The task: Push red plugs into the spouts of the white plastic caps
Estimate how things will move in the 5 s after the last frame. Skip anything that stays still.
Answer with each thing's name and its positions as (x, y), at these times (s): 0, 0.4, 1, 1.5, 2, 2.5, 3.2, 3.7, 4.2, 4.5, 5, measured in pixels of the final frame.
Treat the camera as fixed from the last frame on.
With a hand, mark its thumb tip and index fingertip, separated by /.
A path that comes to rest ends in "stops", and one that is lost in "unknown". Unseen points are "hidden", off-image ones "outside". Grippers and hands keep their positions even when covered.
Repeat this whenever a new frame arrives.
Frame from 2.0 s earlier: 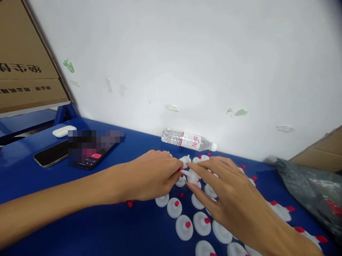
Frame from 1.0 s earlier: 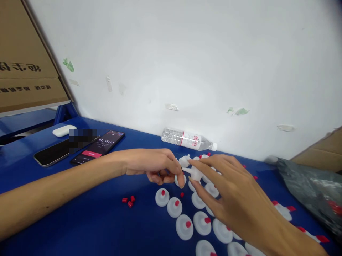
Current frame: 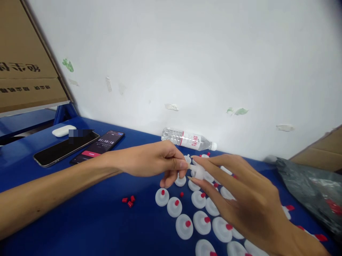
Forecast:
white plastic spout cap: (198, 171) (197, 174) (159, 167) (144, 164) (144, 162) (143, 160) (143, 160) hidden hidden hidden hidden
white plastic spout cap: hidden hidden hidden (197, 162) (198, 172) (210, 159) (207, 161) stops
small red plug: (182, 194) (182, 194) (182, 194) (182, 194) (182, 194) (182, 194) (188, 171) (194, 152) (193, 152) (195, 152) (196, 154)
left hand: (198, 168)/(181, 183) (199, 177)/(179, 193) (163, 167)/(156, 176) (154, 157)/(151, 159) (198, 167)/(195, 170) (174, 185)/(179, 195) (184, 186)/(184, 191) (197, 152)/(196, 152) (199, 152)/(197, 152) (202, 151)/(196, 152) (201, 154)/(197, 161)
right hand: (202, 175)/(195, 160) (206, 177)/(192, 164) (201, 175)/(189, 165) (202, 176)/(190, 171) (194, 179)/(195, 159) (212, 164)/(208, 142) (210, 164)/(204, 149) (210, 164)/(209, 156) (210, 163)/(208, 155) (209, 164)/(208, 156) (209, 165)/(207, 152)

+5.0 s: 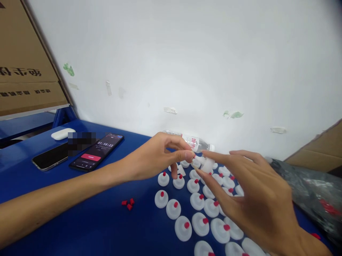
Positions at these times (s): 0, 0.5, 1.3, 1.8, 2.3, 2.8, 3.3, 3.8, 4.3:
white plastic spout cap: (206, 164) (202, 177) (191, 180) (155, 161) (155, 162) (155, 164) stops
white plastic spout cap: (181, 171) (181, 171) (181, 171) (181, 171) (179, 169) (194, 163) (208, 146) (220, 143) (220, 146)
small red plug: (161, 165) (161, 165) (161, 165) (161, 165) (167, 158) (174, 150) (184, 138) (190, 137) hidden
left hand: (198, 156)/(195, 163) (202, 169)/(185, 183) (180, 173)/(175, 180) (152, 156)/(147, 162) (162, 162)/(160, 162) (161, 164)/(161, 167) (184, 137)/(190, 140) (195, 141)/(199, 148) (196, 140)/(189, 163)
right hand: (206, 166)/(204, 154) (198, 178)/(192, 173) (187, 187)/(187, 175) (193, 171)/(185, 161) (183, 173)/(181, 168) (193, 166)/(193, 159) (205, 155)/(205, 141) (217, 153)/(210, 144) (218, 151)/(214, 143)

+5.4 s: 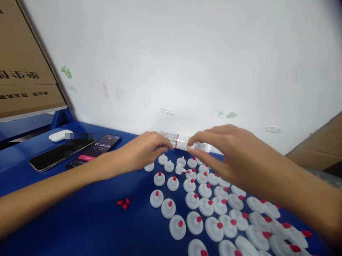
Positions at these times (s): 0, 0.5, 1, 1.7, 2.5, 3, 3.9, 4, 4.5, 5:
white plastic spout cap: (180, 169) (180, 169) (181, 173) (178, 176) stops
white plastic spout cap: (181, 161) (181, 161) (181, 161) (181, 161) (181, 164) (181, 163) (177, 155) (177, 154) (179, 144) (181, 141)
small red plug: hidden hidden hidden hidden (161, 157) (161, 156) (167, 149) (168, 149) (171, 145) (173, 140)
left hand: (167, 150)/(174, 152) (134, 174)/(136, 173) (119, 196)/(131, 198) (131, 183)/(130, 188) (158, 163)/(158, 163) (161, 161)/(165, 162) (170, 150)/(174, 157) (170, 150)/(174, 157) (170, 144)/(175, 147) (173, 142)/(177, 143)
right hand: (193, 151)/(187, 146) (183, 163)/(180, 162) (182, 175)/(178, 172) (179, 158)/(181, 162) (182, 164)/(182, 161) (182, 166)/(181, 162) (176, 159)/(174, 150) (175, 159)/(174, 149) (176, 149)/(176, 138) (179, 145)/(176, 135)

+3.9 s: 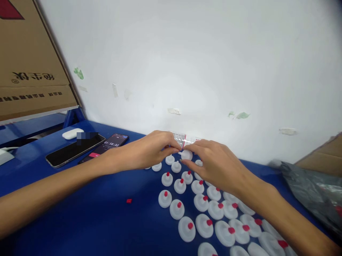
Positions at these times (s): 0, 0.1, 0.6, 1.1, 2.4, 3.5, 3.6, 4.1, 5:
white plastic spout cap: (186, 155) (186, 154) (189, 144) (192, 141) (190, 158) (190, 166) stops
white plastic spout cap: (176, 167) (176, 167) (176, 167) (176, 167) (176, 167) (178, 170) (178, 169) (187, 142) (191, 144)
small red plug: (177, 149) (177, 149) (181, 145) (183, 140) (190, 152) hidden hidden (192, 162) (192, 162)
left hand: (179, 150)/(184, 157) (179, 150)/(183, 157) (179, 144)/(184, 147) (183, 142)/(187, 143) (179, 150)/(184, 155) (179, 164)/(184, 170) (178, 165)/(183, 170) (187, 133)/(185, 134) (190, 146)/(181, 151)
right hand: (185, 159)/(182, 150) (184, 159)/(182, 150) (185, 149)/(185, 139) (189, 146)/(186, 135) (190, 155)/(190, 154) (190, 154)/(186, 153) (189, 156)/(183, 147) (181, 154)/(181, 140) (191, 150)/(183, 136)

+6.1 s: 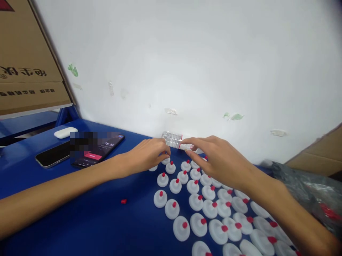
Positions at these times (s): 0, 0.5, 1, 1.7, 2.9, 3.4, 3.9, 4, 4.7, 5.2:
white plastic spout cap: (166, 160) (187, 146) (187, 145) (188, 147) (201, 144) (205, 139) (202, 146) (202, 146) (168, 149) (163, 161)
small red plug: (123, 201) (123, 201) hidden hidden (178, 139) (185, 135) hidden hidden hidden (163, 155)
left hand: (167, 155)/(169, 157) (185, 138)/(184, 144) (112, 203)/(132, 199) (139, 189)/(143, 200) (179, 145)/(190, 148) (187, 139)/(191, 137) (179, 142)/(175, 158) (180, 141)/(176, 159) (167, 141)/(172, 147) (165, 151)/(171, 154)
right hand: (190, 151)/(180, 143) (182, 153)/(181, 142) (183, 153)/(184, 139) (183, 157)/(182, 142) (190, 154)/(195, 134) (196, 148)/(198, 121) (192, 150)/(198, 142) (191, 150)/(199, 142) (228, 156)/(223, 137) (275, 168)/(245, 167)

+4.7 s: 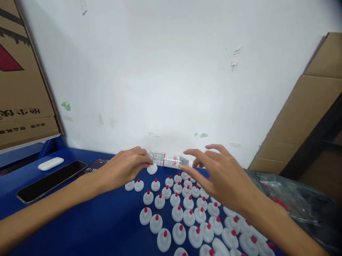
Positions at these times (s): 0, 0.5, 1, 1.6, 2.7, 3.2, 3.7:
white plastic spout cap: (152, 169) (149, 181) stops
left hand: (149, 163)/(154, 167) (149, 171)/(155, 174) (141, 179)/(147, 167) (135, 180)/(141, 168) unknown
right hand: (185, 169)/(185, 156) (231, 174)/(215, 177) (213, 170)/(196, 171) (221, 168)/(215, 176) (223, 169)/(218, 168) stops

